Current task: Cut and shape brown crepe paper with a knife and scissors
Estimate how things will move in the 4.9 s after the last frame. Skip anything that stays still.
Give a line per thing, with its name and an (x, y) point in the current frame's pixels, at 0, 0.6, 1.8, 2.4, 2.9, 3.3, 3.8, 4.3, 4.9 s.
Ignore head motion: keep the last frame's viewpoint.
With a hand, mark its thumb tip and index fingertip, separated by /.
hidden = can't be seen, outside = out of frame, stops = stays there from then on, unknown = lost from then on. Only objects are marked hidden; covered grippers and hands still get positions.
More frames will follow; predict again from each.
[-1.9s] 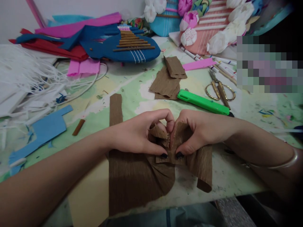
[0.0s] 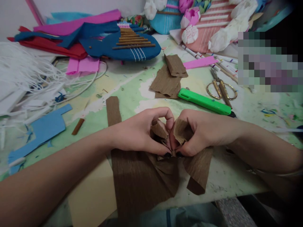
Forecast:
large brown crepe paper sheet: (151, 170) (152, 161) (147, 167) (156, 165) (132, 122) (131, 118) (138, 124) (134, 118) (134, 119)
left hand: (172, 156)/(171, 131) (173, 153)/(172, 130) (141, 88)/(138, 91) (123, 143)/(113, 149) (104, 84)/(104, 85) (112, 87)/(112, 89) (133, 97)/(138, 90) (166, 146)/(171, 114) (167, 149)/(174, 115)
right hand: (180, 155)/(176, 157) (182, 137)/(176, 135) (172, 93)/(168, 90) (178, 125)/(174, 114) (178, 124)/(177, 125) (179, 126)/(186, 125) (178, 133)/(184, 131) (184, 129)/(191, 126) (174, 132)/(177, 126)

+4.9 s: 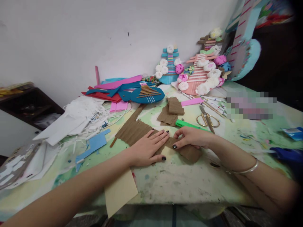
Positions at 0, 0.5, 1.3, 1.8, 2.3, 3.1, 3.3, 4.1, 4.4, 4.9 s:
large brown crepe paper sheet: (147, 137) (152, 144) (148, 137) (148, 131) (151, 133) (151, 135) stops
gold-handled scissors: (206, 117) (206, 117) (210, 111) (181, 118) (176, 133) (176, 133) (175, 133) (175, 135) stops
small brown paper-wrapped stick: (210, 124) (210, 124) (221, 127) (193, 133) (183, 120) stops
left hand: (166, 159)/(172, 137) (168, 143)/(168, 135) (152, 113)/(151, 116) (144, 106)/(145, 113) (143, 108)/(145, 115) (144, 109)/(145, 115) (145, 110)/(146, 115) (145, 113)/(145, 119) stops
right hand: (171, 147)/(175, 144) (173, 137)/(174, 136) (203, 109)/(206, 113) (180, 122)/(180, 130) (177, 135)/(171, 142) (169, 138)/(173, 145) (169, 137)/(175, 145) (167, 144)/(174, 146) (165, 144)/(178, 147) (167, 144)/(173, 147)

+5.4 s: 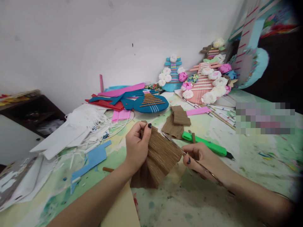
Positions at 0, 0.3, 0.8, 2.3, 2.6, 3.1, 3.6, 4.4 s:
large brown crepe paper sheet: (159, 158) (161, 160) (162, 160) (168, 174) (169, 175) (169, 175) (170, 173) (170, 178)
left hand: (150, 124)/(150, 132) (153, 127)/(153, 135) (154, 127)/(154, 135) (161, 132)/(163, 141) (160, 132)/(159, 146) (160, 131)/(158, 146) (168, 145)/(165, 130) (175, 148)/(168, 131)
right hand: (176, 164)/(190, 167) (177, 165)/(189, 169) (173, 164)/(189, 170) (171, 164)/(181, 172) (171, 164)/(182, 173) (170, 167)/(183, 175) (172, 169)/(178, 172) (172, 165)/(182, 171)

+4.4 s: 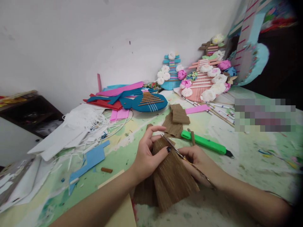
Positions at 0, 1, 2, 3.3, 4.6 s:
large brown crepe paper sheet: (168, 178) (157, 158) (164, 168) (151, 151) (150, 152)
gold-handled scissors: (183, 158) (186, 145) (184, 155) (183, 151) (183, 151)
left hand: (173, 148)/(166, 131) (157, 131)/(149, 117) (167, 139)/(160, 127) (149, 125)/(143, 115) (148, 126)/(143, 116)
right hand: (170, 165)/(180, 171) (178, 150)/(184, 160) (174, 160)/(183, 168) (181, 151)/(177, 164) (179, 155)/(183, 167)

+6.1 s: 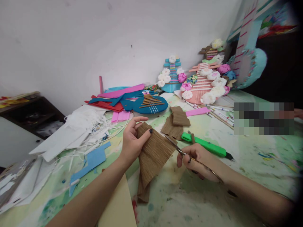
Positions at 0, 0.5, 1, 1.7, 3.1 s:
large brown crepe paper sheet: (153, 156) (155, 158) (154, 158) (155, 159) (156, 164)
left hand: (152, 130)/(147, 120) (154, 132)/(151, 122) (154, 133)/(151, 123) (162, 138)/(151, 122) (155, 131)/(156, 126)

